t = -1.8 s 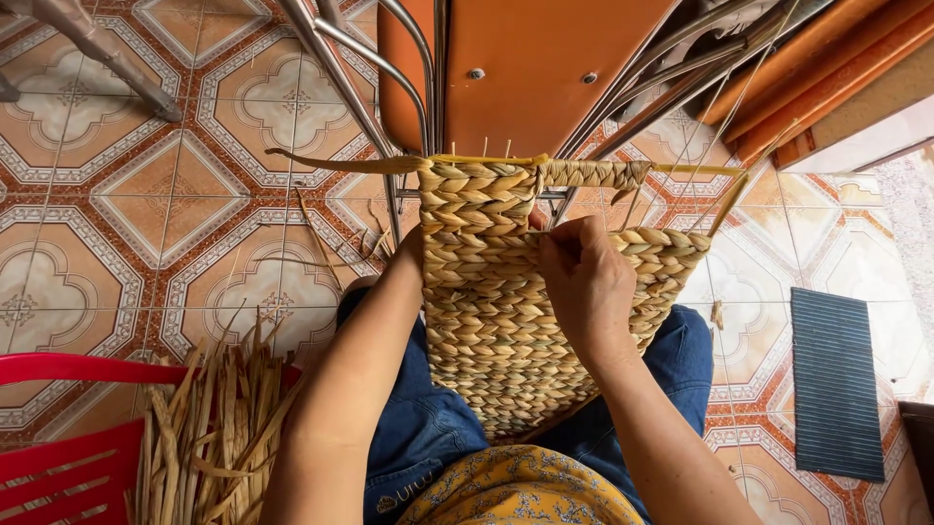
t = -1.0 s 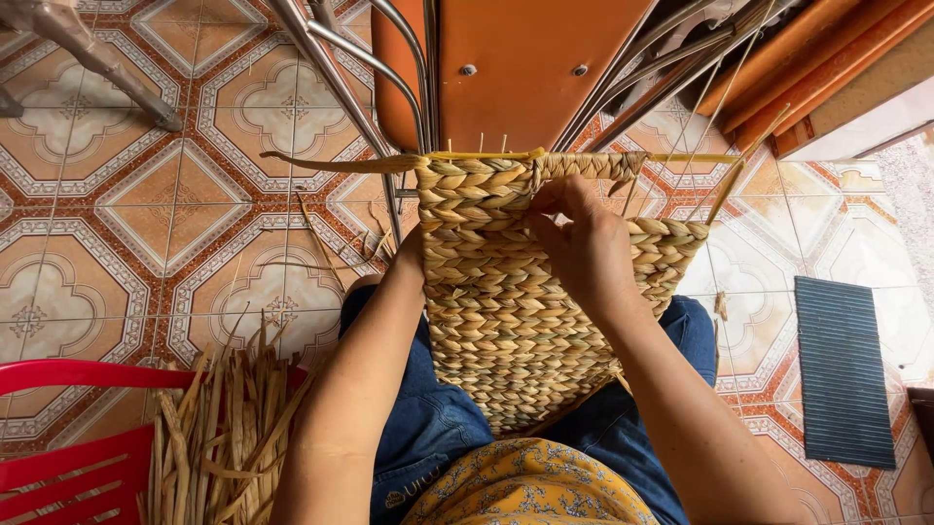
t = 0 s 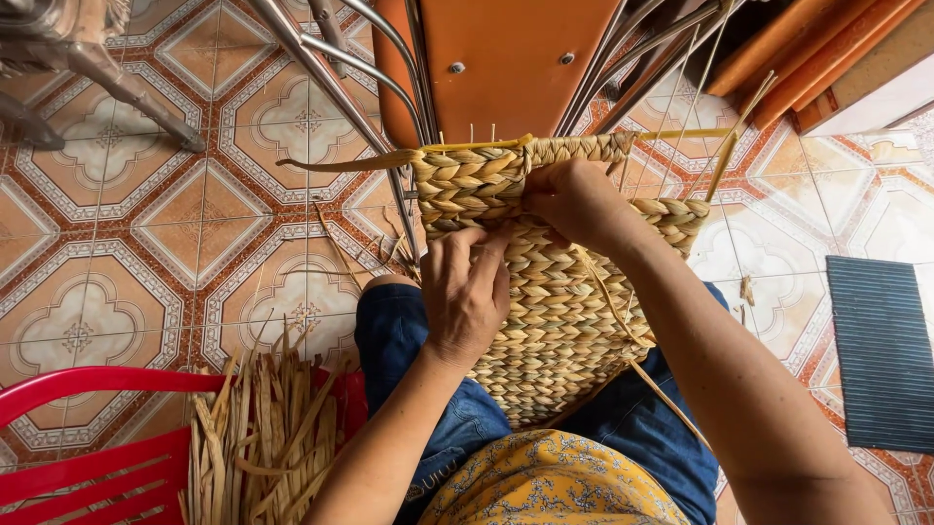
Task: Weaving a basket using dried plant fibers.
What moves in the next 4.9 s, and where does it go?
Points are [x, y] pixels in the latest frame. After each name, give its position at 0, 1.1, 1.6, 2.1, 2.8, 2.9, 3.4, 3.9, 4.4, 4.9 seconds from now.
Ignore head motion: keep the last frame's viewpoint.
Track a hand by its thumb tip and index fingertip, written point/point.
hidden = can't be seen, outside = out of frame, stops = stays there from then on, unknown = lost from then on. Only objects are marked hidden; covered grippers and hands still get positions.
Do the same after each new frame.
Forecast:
partly woven fiber basket panel: [537, 283] [548, 283] [554, 281] [555, 280] [560, 283] [559, 282] [565, 283] stops
dried fiber weaving strand: [601, 289] [613, 291] [572, 230] [571, 226] [597, 244] [596, 243] [605, 267] [612, 357] [642, 98] [665, 117]
left hand: [501, 257]/[505, 231] [523, 227]/[506, 228] [518, 224]/[505, 232] [533, 225]/[530, 216] [517, 238]/[515, 220] [515, 235]/[507, 224] [533, 228]/[538, 212] [547, 216]/[542, 214] [542, 214]/[539, 203] [537, 208]/[539, 203]
right hand: [526, 198]/[519, 204] [533, 200]/[534, 217] [572, 237]/[584, 216] [589, 243]/[592, 223] [640, 259]/[630, 249] [640, 260]/[632, 250] [636, 291]/[628, 283] [636, 363]/[607, 361] [671, 45]/[679, 39] [737, 29]/[758, 29]

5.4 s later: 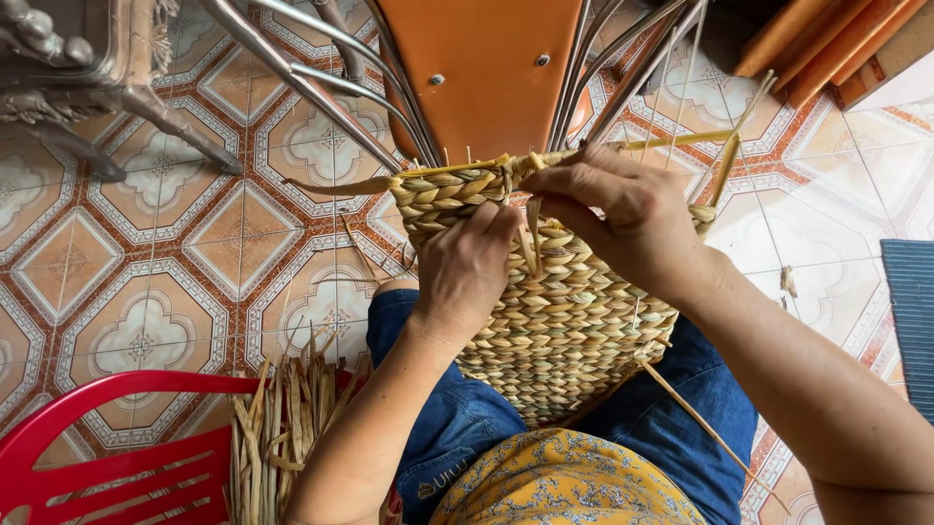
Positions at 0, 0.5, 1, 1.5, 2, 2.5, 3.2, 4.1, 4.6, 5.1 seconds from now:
partly woven fiber basket panel: [540, 287] [542, 288] [541, 279] [528, 271] [531, 269] [529, 269] [533, 263] [538, 257] stops
dried fiber weaving strand: [534, 233] [521, 238] [527, 233] [557, 172] [532, 120] [530, 124] [533, 136] [524, 221] [537, 185] [524, 238]
left hand: [505, 228]/[508, 215] [507, 227]/[510, 219] [502, 226]/[509, 214] [498, 230]/[505, 218] [501, 249]/[490, 240] [502, 254]/[508, 224] [508, 253]/[511, 223] [520, 250]/[504, 254] [502, 263]/[492, 257] [506, 205]/[505, 190]
right hand: [544, 202]/[533, 176] [531, 223]/[534, 200] [537, 187]/[530, 153] [566, 111]/[569, 106] [512, 172]/[519, 171] [510, 179]/[508, 173] [515, 175]/[504, 181] [536, 105]/[522, 109] [526, 264]/[511, 235] [551, 281]/[529, 268]

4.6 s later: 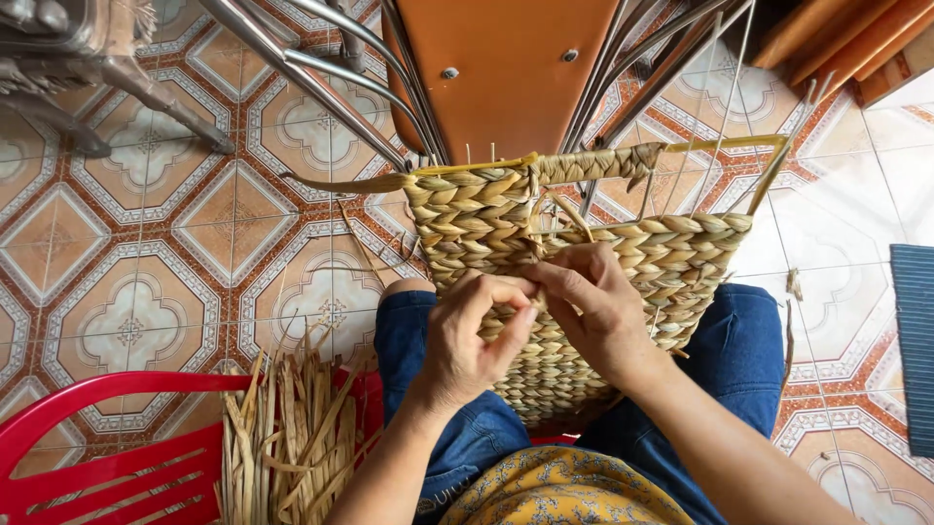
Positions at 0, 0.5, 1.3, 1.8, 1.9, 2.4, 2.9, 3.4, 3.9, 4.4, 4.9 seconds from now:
partly woven fiber basket panel: [558, 289] [560, 287] [551, 292] [547, 286] [546, 287] [549, 286] [551, 293] [550, 306] [556, 335] [549, 330] [568, 315]
dried fiber weaving strand: [562, 216] [543, 269] [536, 284] [530, 244] [530, 244] [530, 282] [541, 333] [709, 189] [624, 158] [649, 131] [504, 247]
left hand: [523, 300]/[512, 294] [526, 235]/[527, 222] [526, 230]/[521, 230] [521, 227]/[515, 223] [521, 226]/[515, 221] [515, 234]/[522, 213] [500, 237]/[526, 216] [529, 237]/[520, 240] [536, 257]/[527, 259] [524, 249]/[513, 258] [532, 249]/[527, 242]
right hand: [545, 296]/[531, 267] [571, 314]/[549, 303] [579, 272]/[565, 229] [547, 259]/[553, 229] [540, 266]/[555, 240] [538, 346]/[543, 333] [557, 372]/[556, 364] [810, 200]/[786, 163] [726, 71]/[695, 61] [726, 40]/[724, 26] [560, 214]/[573, 194]

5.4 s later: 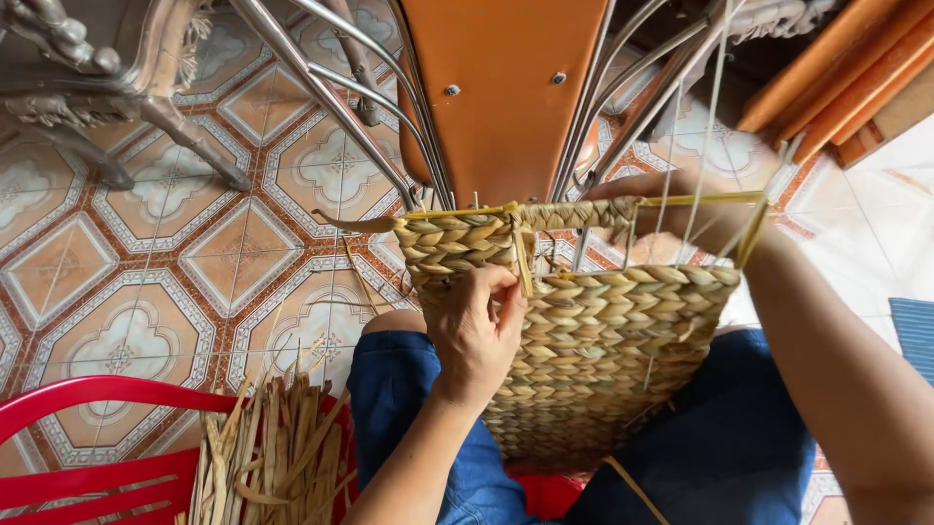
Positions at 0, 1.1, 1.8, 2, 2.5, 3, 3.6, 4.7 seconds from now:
dried fiber weaving strand: [522, 262] [555, 218] [536, 244] [526, 280] [550, 308] [689, 350] [664, 293] [489, 161]
left hand: [520, 283]/[507, 281] [511, 307]/[523, 283] [533, 300]/[516, 296] [525, 314]/[512, 311] [536, 325]/[533, 306] [511, 283]/[525, 259] [546, 307]/[549, 282] [532, 292]/[527, 275]
right hand: [625, 213]/[600, 194] [550, 244]/[525, 241] [535, 281]/[514, 280] [603, 182]/[582, 180] [576, 347]/[552, 311] [774, 415]/[752, 387] [630, 297]/[625, 285] [563, 255]/[524, 243]

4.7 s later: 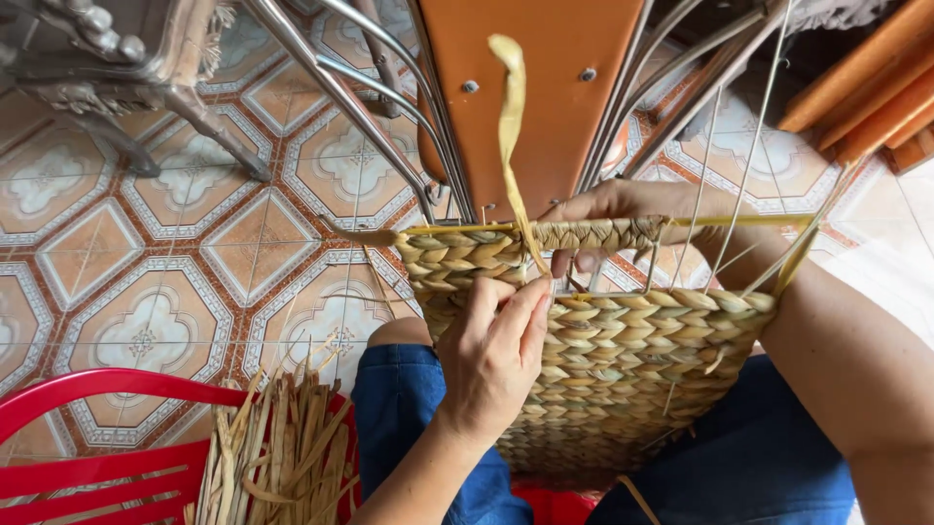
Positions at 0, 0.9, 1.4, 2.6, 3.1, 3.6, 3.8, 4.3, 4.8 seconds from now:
partly woven fiber basket panel: [575, 346] [585, 334] [582, 334] [581, 325] [576, 340] [577, 344] [575, 346] [575, 339] [579, 335]
dried fiber weaving strand: [509, 153] [622, 180] [618, 182] [569, 268] [569, 287] [583, 433] [642, 270] [517, 144] [487, 164]
left hand: [549, 297]/[545, 279] [546, 308]/[548, 298] [547, 310]/[568, 289] [553, 315]/[541, 301] [542, 298]/[546, 274] [541, 301]/[564, 279] [542, 304]/[561, 284] [556, 292]/[565, 264] [559, 298]/[556, 278]
right hand: [585, 257]/[543, 241] [630, 144]/[672, 73] [634, 157]/[627, 156] [733, 121]/[716, 118] [579, 337]/[572, 312] outside [656, 268]/[658, 263] [855, 98]/[813, 107] [563, 278]/[539, 272]

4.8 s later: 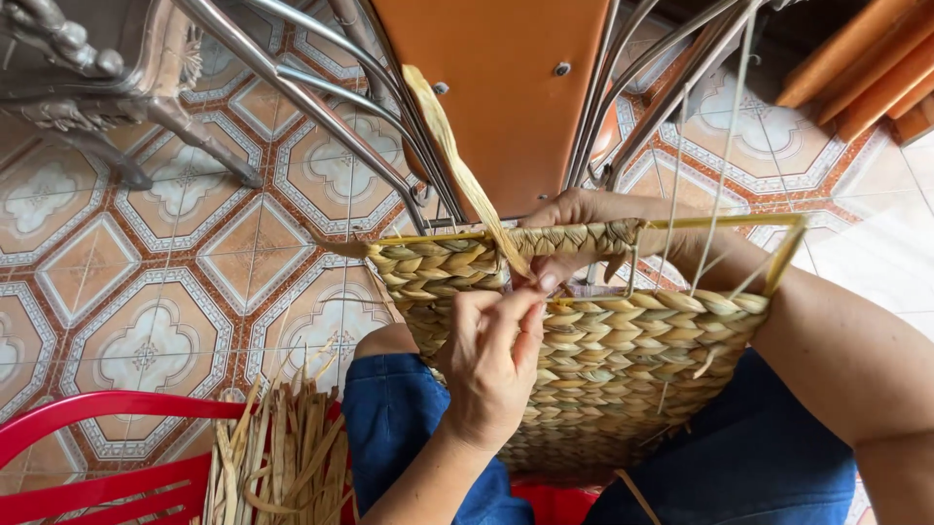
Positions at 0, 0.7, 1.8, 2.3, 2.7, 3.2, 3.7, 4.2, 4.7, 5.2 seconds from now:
partly woven fiber basket panel: [562, 346] [564, 348] [567, 349] [567, 350] [569, 353] [563, 355] [558, 358] [557, 366] stops
dried fiber weaving strand: [460, 172] [581, 178] [568, 237] [560, 251] [554, 266] [557, 277] [561, 278] [560, 284] [553, 364] [619, 477]
left hand: [541, 307]/[535, 288] [546, 299]/[518, 305] [537, 325]/[552, 307] [544, 325]/[556, 311] [556, 315]/[543, 311] [545, 305]/[537, 293] [539, 291]/[533, 285] [537, 289]/[529, 284] [534, 291]/[528, 286] [534, 313]/[546, 300]
right hand: [544, 286]/[521, 279] [578, 143]/[592, 105] [564, 237]/[544, 236] [557, 280]/[545, 275] [556, 287]/[534, 270] [894, 94]/[858, 120] [551, 328]/[556, 300] [562, 334]/[570, 317] [585, 422]/[608, 431] outside

